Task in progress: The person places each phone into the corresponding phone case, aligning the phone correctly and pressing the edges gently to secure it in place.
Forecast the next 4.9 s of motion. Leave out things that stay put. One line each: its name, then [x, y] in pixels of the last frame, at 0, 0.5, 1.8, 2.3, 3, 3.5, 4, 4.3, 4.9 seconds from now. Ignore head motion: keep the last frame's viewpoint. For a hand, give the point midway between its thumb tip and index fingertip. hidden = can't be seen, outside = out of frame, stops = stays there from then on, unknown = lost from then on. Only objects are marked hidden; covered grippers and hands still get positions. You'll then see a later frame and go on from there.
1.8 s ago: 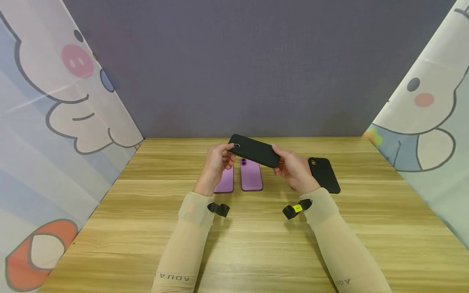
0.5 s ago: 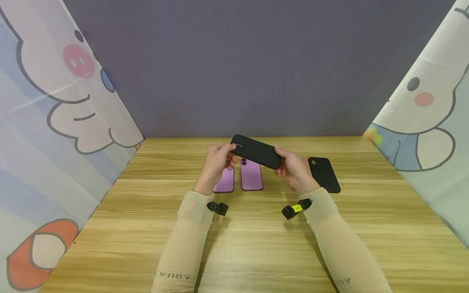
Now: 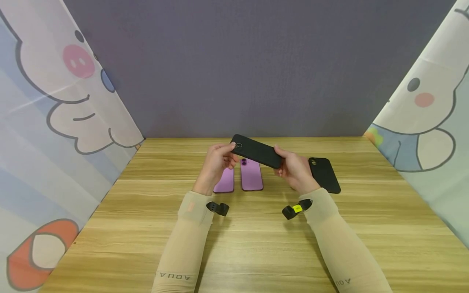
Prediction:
phone in black case: [256, 151] [254, 152] [250, 151] [256, 155] [258, 155] [258, 157] [262, 162] [264, 166] [268, 172]
left hand: [236, 147] [230, 144] [238, 152] [239, 156] [247, 159] [244, 162] [249, 167] [250, 170] [253, 174]
right hand: [274, 149] [270, 152] [268, 156] [266, 154] [265, 152] [265, 151] [268, 147] [270, 149] [273, 146]

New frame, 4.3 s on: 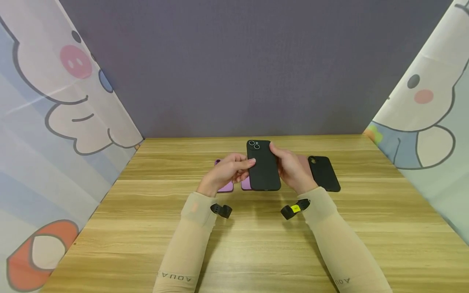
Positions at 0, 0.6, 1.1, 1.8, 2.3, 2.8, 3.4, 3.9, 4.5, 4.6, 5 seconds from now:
phone in black case: [263, 165] [267, 171] [265, 170] [253, 164] [251, 166] [251, 166] [248, 167] [232, 165] [215, 167] [213, 167] [205, 167]
left hand: [249, 169] [252, 173] [251, 172] [244, 167] [253, 169] [255, 170] [250, 175] [234, 173] [216, 175] [214, 173] [207, 173]
right hand: [269, 148] [272, 145] [271, 145] [265, 158] [262, 161] [262, 163] [259, 165] [269, 163] [290, 163] [293, 162] [304, 164]

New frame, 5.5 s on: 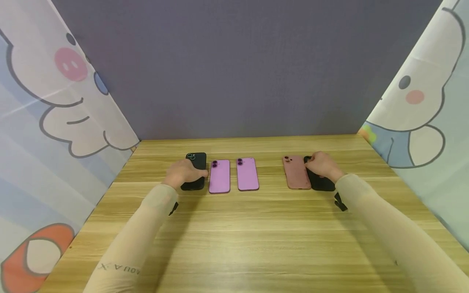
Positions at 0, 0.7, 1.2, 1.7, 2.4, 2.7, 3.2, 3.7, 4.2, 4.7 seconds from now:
phone in black case: [194, 170] [187, 173] [184, 176] stops
left hand: [196, 178] [186, 176] [182, 179] [182, 179] [184, 176] [193, 172] [209, 175] [218, 170] [223, 175] [220, 171]

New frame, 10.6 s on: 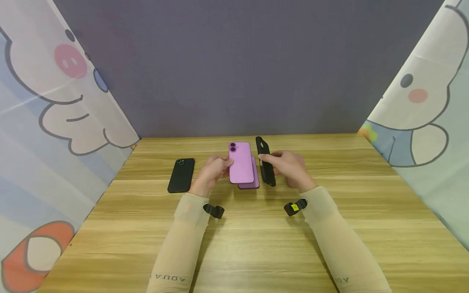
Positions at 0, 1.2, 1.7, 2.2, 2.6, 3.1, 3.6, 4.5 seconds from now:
black phone case: [266, 162] [261, 163] [260, 163] [259, 163] [255, 165] stops
left hand: [232, 161] [238, 162] [240, 163] stops

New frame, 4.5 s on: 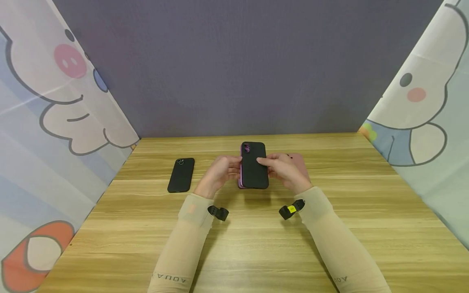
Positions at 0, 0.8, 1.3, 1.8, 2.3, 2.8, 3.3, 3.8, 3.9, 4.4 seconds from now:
purple phone: [243, 165] [253, 164] [250, 161] [246, 157] [247, 159] [251, 161] [256, 167] stops
black phone case: [254, 164] [253, 164] [250, 161] [246, 157] [247, 159] [251, 161] [256, 167] stops
left hand: [243, 162] [245, 162] [242, 158] [238, 155] [239, 156] [243, 159] [247, 165] [251, 169] [252, 169] [249, 166]
right hand: [259, 162] [257, 160] [256, 164] [255, 177] [258, 179] [256, 169] [261, 157] stops

